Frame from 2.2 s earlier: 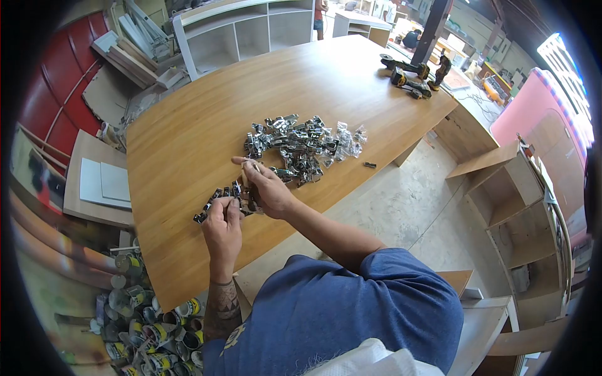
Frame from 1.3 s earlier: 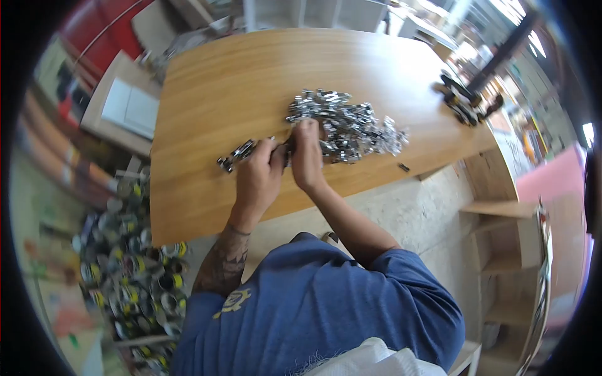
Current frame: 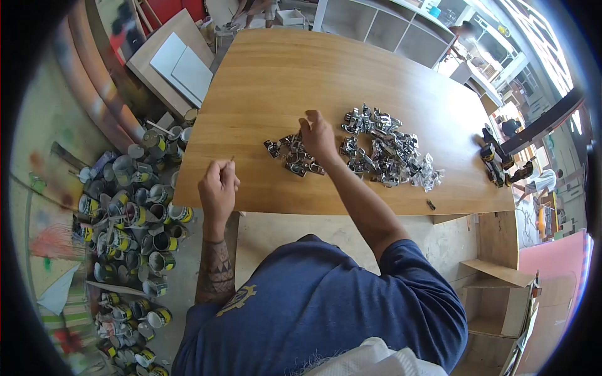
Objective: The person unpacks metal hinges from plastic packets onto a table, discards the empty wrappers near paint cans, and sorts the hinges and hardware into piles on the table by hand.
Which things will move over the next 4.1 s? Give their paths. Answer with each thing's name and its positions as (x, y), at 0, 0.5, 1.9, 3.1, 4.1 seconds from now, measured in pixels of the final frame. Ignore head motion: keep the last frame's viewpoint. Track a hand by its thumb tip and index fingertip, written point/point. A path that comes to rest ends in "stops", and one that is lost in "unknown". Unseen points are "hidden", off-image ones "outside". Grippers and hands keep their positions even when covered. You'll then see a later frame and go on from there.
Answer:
thin metal pin tool: (232, 159) (227, 180) hidden hidden (243, 161)
chrome cabinet hinge: hidden (359, 112) (340, 148) (327, 141) (332, 132)
left hand: (230, 162)/(232, 169) (225, 184)/(226, 188) (337, 156)/(332, 155) (290, 140)/(287, 140) (242, 165)/(242, 169)
right hand: (302, 119)/(309, 114) (347, 119)/(356, 115) (341, 150)/(341, 155) (316, 151)/(320, 131) (359, 160)/(366, 149)

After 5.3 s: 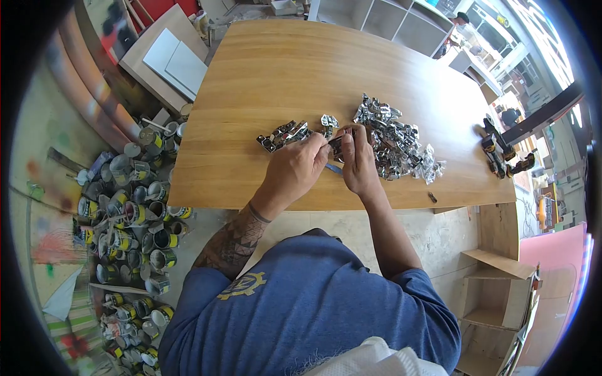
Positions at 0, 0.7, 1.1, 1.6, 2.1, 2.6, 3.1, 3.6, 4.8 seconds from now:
thin metal pin tool: (332, 140) (221, 116) (226, 153) (257, 158) (273, 152) (307, 126) (212, 113) (229, 150) (338, 143)
chrome cabinet hinge: (339, 144) (309, 136) hidden hidden hidden hidden hidden hidden hidden
chrome cabinet hinge: hidden hidden hidden (364, 111) (356, 99) (314, 123) (295, 127) hidden hidden
left hand: (327, 148)/(320, 148) (220, 120)/(218, 130) (225, 157)/(225, 163) (256, 162)/(254, 168) (270, 156)/(267, 161) (303, 133)/(298, 133) (213, 115)/(211, 124) (227, 154)/(227, 160) (334, 148)/(329, 148)
right hand: (346, 135)/(345, 131) (308, 132)/(307, 130) (344, 122)/(354, 109) (355, 120)/(355, 96) (372, 87)/(358, 83) (322, 117)/(315, 117) (292, 118)/(296, 117) (344, 131)/(359, 128) (359, 130)/(344, 133)

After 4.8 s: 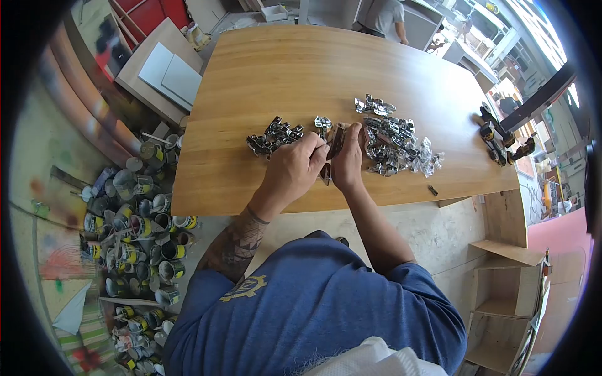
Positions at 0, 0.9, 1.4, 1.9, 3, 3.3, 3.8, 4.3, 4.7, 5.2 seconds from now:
thin metal pin tool: (328, 142) (263, 156) (235, 163) (313, 146) (202, 132) (223, 164) (221, 179) (313, 132) (399, 106) (351, 114)
chrome cabinet hinge: (337, 141) (306, 130) hidden hidden hidden hidden hidden hidden hidden hidden
chrome cabinet hinge: hidden hidden (367, 130) (357, 131) (292, 135) (315, 121) (328, 130) (328, 130) hidden hidden
chrome cabinet hinge: hidden hidden hidden hidden hidden hidden (393, 107) (399, 90) (396, 102) (397, 98)
small metal hinge cover plate: hidden (225, 82) (212, 89) stops
left hand: (325, 148)/(320, 148) (240, 145)/(239, 154) (233, 167)/(233, 174) (307, 148)/(303, 150) (203, 134)/(201, 146) (225, 168)/(225, 176) (222, 182)/(223, 190) (312, 137)/(309, 144) (397, 109)/(391, 110) (337, 93)/(332, 95)
right hand: (349, 128)/(336, 133) (318, 113)/(308, 119) (359, 124)/(371, 121) (363, 125)/(366, 119) (288, 132)/(285, 126) (320, 110)/(318, 102) (392, 109)/(393, 101) (406, 80)/(402, 83) (403, 91)/(390, 97) (400, 97)/(392, 98)

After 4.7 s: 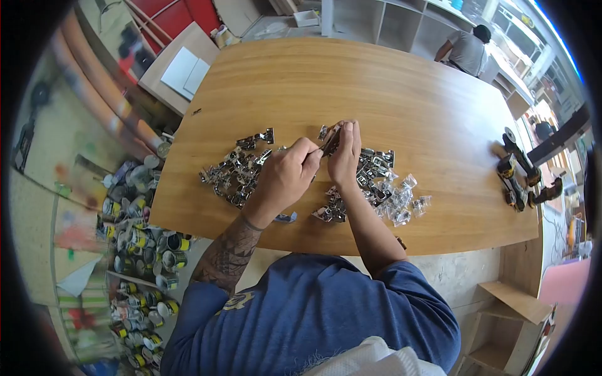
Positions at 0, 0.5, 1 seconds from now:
thin metal pin tool: (325, 148) (266, 159) (223, 170)
chrome cabinet hinge: (330, 140) (317, 139) (276, 163)
left hand: (319, 153)/(313, 154) (261, 133)/(256, 135) (220, 173)/(220, 180)
right hand: (349, 123)/(335, 131) (318, 138)/(313, 138) (281, 141)/(281, 149)

